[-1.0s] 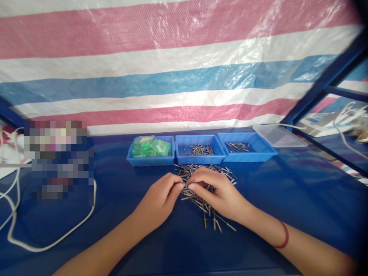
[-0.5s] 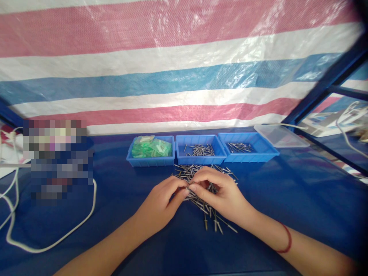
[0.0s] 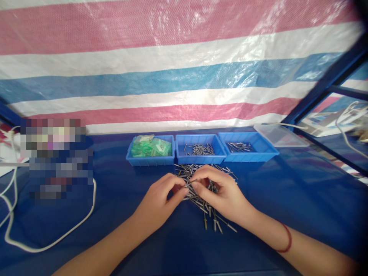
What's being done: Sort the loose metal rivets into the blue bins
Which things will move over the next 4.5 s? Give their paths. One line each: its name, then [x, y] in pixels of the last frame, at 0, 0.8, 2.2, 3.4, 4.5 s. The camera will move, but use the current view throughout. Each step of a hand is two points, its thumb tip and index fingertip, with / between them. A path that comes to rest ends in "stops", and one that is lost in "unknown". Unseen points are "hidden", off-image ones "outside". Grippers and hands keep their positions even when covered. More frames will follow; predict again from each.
silver metal rivet: [189, 183] [233, 144] hidden hidden hidden
left hand: [186, 190]/[185, 192] [184, 202]/[182, 204] [182, 187]/[183, 189] [182, 188]/[185, 186] [184, 190]/[186, 189]
right hand: [195, 184]/[194, 187] [242, 141]/[242, 141] [195, 185]/[191, 187] [191, 188]/[191, 194] [198, 182]/[197, 187]

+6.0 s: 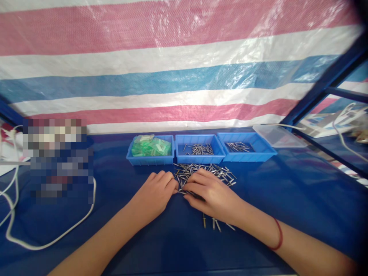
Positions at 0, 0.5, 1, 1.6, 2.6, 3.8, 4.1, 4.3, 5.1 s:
silver metal rivet: [182, 192] [184, 184] [186, 182] hidden hidden hidden hidden hidden hidden
silver metal rivet: hidden hidden hidden hidden hidden hidden [184, 181] [185, 180] [189, 170]
left hand: [173, 188]/[172, 192] [180, 183]/[180, 183] [179, 183]/[180, 185] [181, 194]/[182, 190] [182, 185]/[183, 189] [187, 197]/[186, 199] [178, 182]/[179, 187] [177, 181]/[180, 185] [181, 185]/[182, 182]
right hand: [187, 196]/[185, 196] [189, 186]/[186, 189] [191, 185]/[190, 187] [242, 138]/[241, 136] [194, 179]/[194, 184] [223, 150]/[221, 150] [200, 182]/[195, 181] [191, 183]/[192, 183] [202, 172]/[200, 176]

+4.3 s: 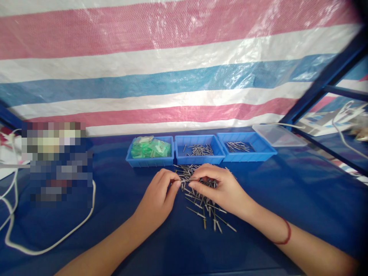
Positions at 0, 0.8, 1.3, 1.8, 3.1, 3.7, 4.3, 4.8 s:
silver metal rivet: [185, 181] [190, 171] hidden hidden hidden hidden hidden hidden
silver metal rivet: hidden hidden hidden [191, 200] [186, 184] hidden hidden hidden
left hand: [178, 182]/[180, 186] [181, 187]/[182, 183] [192, 210]/[189, 209] [188, 201]/[184, 201] [182, 184]/[184, 186] [192, 207]/[192, 202] [182, 187]/[184, 188] [181, 184]/[181, 184]
right hand: [192, 185]/[192, 184] [202, 173]/[200, 177] [230, 145]/[228, 143] [195, 198]/[200, 200] [190, 187]/[187, 192] [235, 143]/[235, 147] [191, 194]/[195, 204] [191, 190]/[191, 195]

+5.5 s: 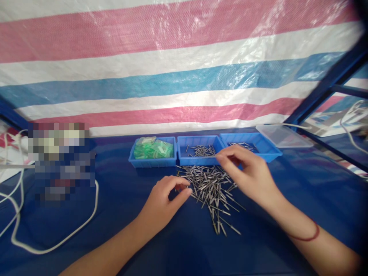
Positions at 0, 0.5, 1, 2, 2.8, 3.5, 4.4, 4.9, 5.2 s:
silver metal rivet: hidden hidden [192, 187] [214, 153] hidden hidden hidden hidden hidden
left hand: [189, 191]/[190, 190] [192, 197]/[192, 197] [185, 189]/[187, 190] [186, 190]/[187, 183] [179, 181]/[181, 182] [185, 185]/[185, 189] [192, 198]/[190, 199] [188, 189]/[188, 184] [188, 188]/[188, 189]
right hand: [220, 158]/[219, 162] [223, 157]/[222, 159] [204, 182]/[200, 185] [224, 156]/[223, 158] [196, 184]/[196, 184] [198, 183]/[198, 186] [222, 156]/[219, 156] [196, 191]/[193, 195] [196, 190]/[191, 193]

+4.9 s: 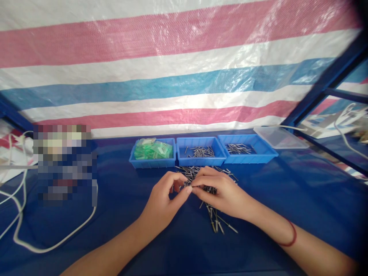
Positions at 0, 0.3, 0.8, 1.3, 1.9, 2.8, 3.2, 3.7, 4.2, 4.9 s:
silver metal rivet: [189, 184] [191, 185] [191, 182] [232, 146] hidden hidden hidden hidden hidden hidden
left hand: [187, 188]/[187, 184] [187, 187]/[187, 189] [185, 185]/[187, 186] [181, 187]/[181, 175] [192, 199]/[192, 184] [193, 193]/[194, 185] [193, 191]/[194, 194] [196, 196]/[196, 192] [186, 187]/[186, 187] [199, 215]/[189, 201]
right hand: [194, 190]/[192, 194] [194, 190]/[189, 192] [196, 184]/[196, 186] [236, 146]/[241, 151] [209, 188]/[210, 183] [197, 183]/[192, 182] [193, 186]/[191, 183] [194, 187]/[193, 188] [199, 182]/[196, 185] [219, 159]/[215, 158]

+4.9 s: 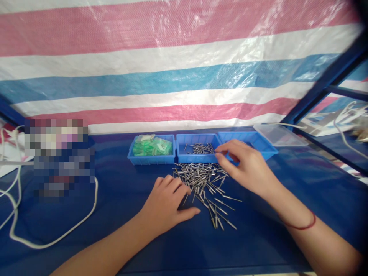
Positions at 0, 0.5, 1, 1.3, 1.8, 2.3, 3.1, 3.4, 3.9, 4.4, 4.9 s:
silver metal rivet: hidden [186, 193] [188, 184] [187, 182] [190, 181] [219, 144] hidden hidden hidden hidden hidden
left hand: [197, 212]/[188, 198] [184, 195]/[180, 199] [184, 185]/[183, 183] [184, 184]/[185, 187] [181, 183]/[183, 186] [178, 181]/[180, 175] [192, 203]/[199, 199] [188, 193]/[192, 186] [191, 190]/[194, 189] [193, 189]/[196, 189] [189, 187]/[189, 188]
right hand: [219, 156]/[215, 155] [192, 195]/[193, 198] [192, 188]/[190, 191] [191, 188]/[188, 189] [194, 184]/[195, 188] [227, 146]/[226, 149] [206, 181]/[203, 181] [204, 181]/[203, 184] [198, 183]/[194, 185] [194, 184]/[189, 185] [196, 181]/[191, 180]

